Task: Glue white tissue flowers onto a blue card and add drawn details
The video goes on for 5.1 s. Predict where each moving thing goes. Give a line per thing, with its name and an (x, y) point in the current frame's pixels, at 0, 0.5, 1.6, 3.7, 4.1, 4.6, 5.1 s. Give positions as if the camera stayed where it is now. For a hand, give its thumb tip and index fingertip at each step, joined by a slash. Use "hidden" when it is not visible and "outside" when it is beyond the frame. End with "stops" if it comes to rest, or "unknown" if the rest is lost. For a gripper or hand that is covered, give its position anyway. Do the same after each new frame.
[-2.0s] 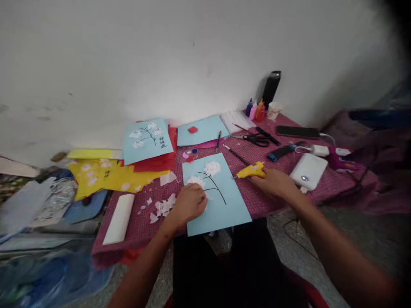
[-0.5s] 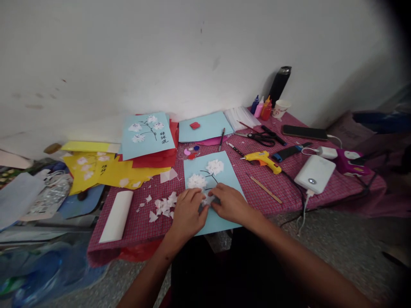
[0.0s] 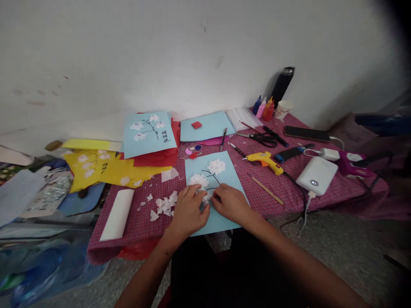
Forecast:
yellow hot glue gun: (263, 160) (263, 160) (263, 160) hidden (262, 190) (266, 193) (252, 199)
left hand: (207, 205)/(208, 195) (206, 207)/(210, 198) (207, 205)/(208, 192) (211, 194)/(213, 198) (211, 196)/(216, 200) (213, 207)/(216, 203) (213, 197)/(212, 202)
right hand: (213, 197)/(215, 198) (213, 196)/(209, 193) (215, 198)/(213, 196) unknown

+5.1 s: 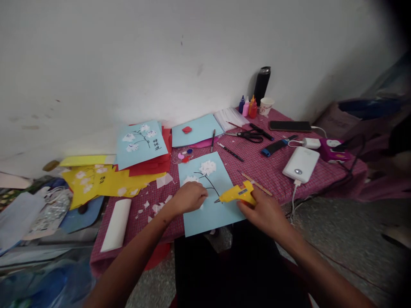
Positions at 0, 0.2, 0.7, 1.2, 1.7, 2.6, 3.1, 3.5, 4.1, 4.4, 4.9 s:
yellow hot glue gun: (238, 193) (227, 195) (218, 192) (216, 193) (219, 193) (222, 191) (220, 191) (219, 192) (219, 196) (218, 199) (224, 192)
right hand: (241, 201)/(247, 197) (232, 203)/(237, 198) (227, 200)/(232, 198) (225, 200)/(229, 199) (228, 201)/(231, 198) (230, 199)/(235, 195) (229, 198)/(233, 194) (231, 199)/(234, 197) (232, 203)/(232, 201) (231, 206)/(232, 203) (233, 200)/(239, 198)

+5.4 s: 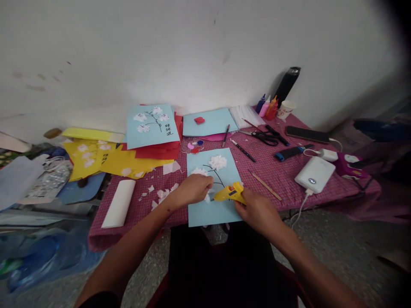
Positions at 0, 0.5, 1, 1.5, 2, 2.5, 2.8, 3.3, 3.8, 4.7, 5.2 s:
yellow hot glue gun: (230, 192) (229, 191) (229, 191) (230, 191) (230, 189) (231, 186) (230, 185) (229, 185) (229, 189) (269, 159) (254, 150)
right hand: (238, 201)/(241, 199) (241, 201)/(240, 198) (236, 200)/(240, 197) (239, 199)/(240, 197) (241, 198)/(241, 196) (242, 195)/(243, 194) (241, 193)/(242, 192) (242, 192)/(241, 190) (242, 196)/(242, 194) (264, 170)/(271, 170) (256, 153)/(261, 157)

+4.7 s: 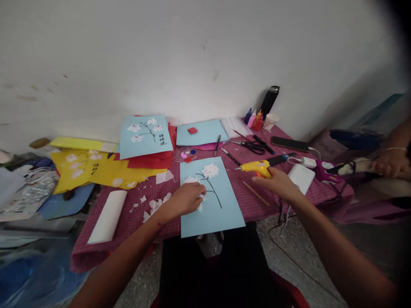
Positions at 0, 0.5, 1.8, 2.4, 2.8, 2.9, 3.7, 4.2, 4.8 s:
yellow hot glue gun: (256, 168) (243, 159) (245, 164) stops
white tissue petal: hidden hidden hidden hidden hidden hidden (156, 203) (177, 216) (204, 233)
left hand: (201, 198)/(204, 197) (204, 199)/(207, 196) (151, 204)/(153, 207) (140, 201)/(144, 201) (126, 204)/(130, 193) (125, 207)/(127, 195) (154, 208)/(155, 202) (176, 221)/(178, 219) (202, 236)/(205, 231)
right hand: (252, 178)/(259, 178) (245, 162)/(250, 165) (238, 231)/(236, 229) (215, 229)/(214, 229) (159, 200)/(162, 199) (157, 201)/(161, 200) (157, 199)/(159, 205) (179, 224)/(173, 212) (206, 232)/(205, 230)

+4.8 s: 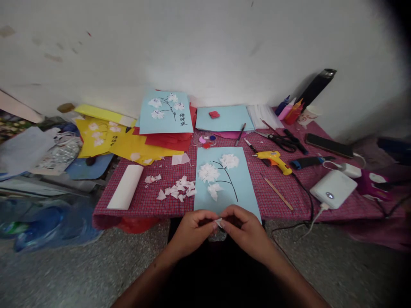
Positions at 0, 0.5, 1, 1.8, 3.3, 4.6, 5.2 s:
white tissue petal: (219, 222) (224, 208) (220, 189) (220, 189) hidden (222, 190) (222, 190)
white tissue petal: hidden hidden hidden hidden (193, 192) (209, 210) (215, 218)
left hand: (217, 224)/(220, 220) (216, 223)/(221, 214) (215, 229)/(221, 227) (214, 232)/(219, 232) (192, 191)/(194, 189) (208, 210)/(210, 211) (214, 220)/(215, 217)
right hand: (222, 222)/(221, 219) (227, 207)/(226, 210) (225, 192)/(222, 193) (224, 192)/(221, 192) (199, 203)/(199, 184) (210, 211)/(206, 209) (216, 217)/(216, 219)

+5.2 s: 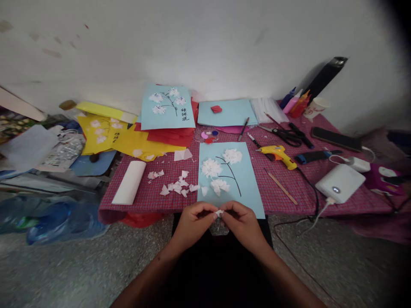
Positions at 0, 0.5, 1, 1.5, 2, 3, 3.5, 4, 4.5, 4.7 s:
white tissue petal: (219, 213) (226, 210) (224, 192) (221, 190) (224, 191) (224, 191) (224, 191) (224, 191) (224, 191) hidden
white tissue petal: (204, 191) (204, 191) (204, 191) (204, 191) (204, 188) (220, 205) (220, 208) (221, 222) (223, 201) (222, 195)
left hand: (218, 215)/(219, 212) (217, 218)/(222, 213) (216, 220)/(222, 221) (208, 212)/(213, 211) (203, 190)/(208, 190) (212, 208)/(223, 205) (215, 209)/(222, 208) (217, 224)/(224, 227) (210, 205)/(220, 198) (210, 204)/(220, 194)
right hand: (220, 212)/(220, 214) (228, 209)/(227, 213) (229, 194)/(227, 194) (226, 192)/(225, 193) (236, 202)/(233, 196) (219, 205)/(218, 206) (221, 209)/(219, 209) (223, 223)/(221, 225) (228, 203)/(227, 207) (226, 200)/(224, 202)

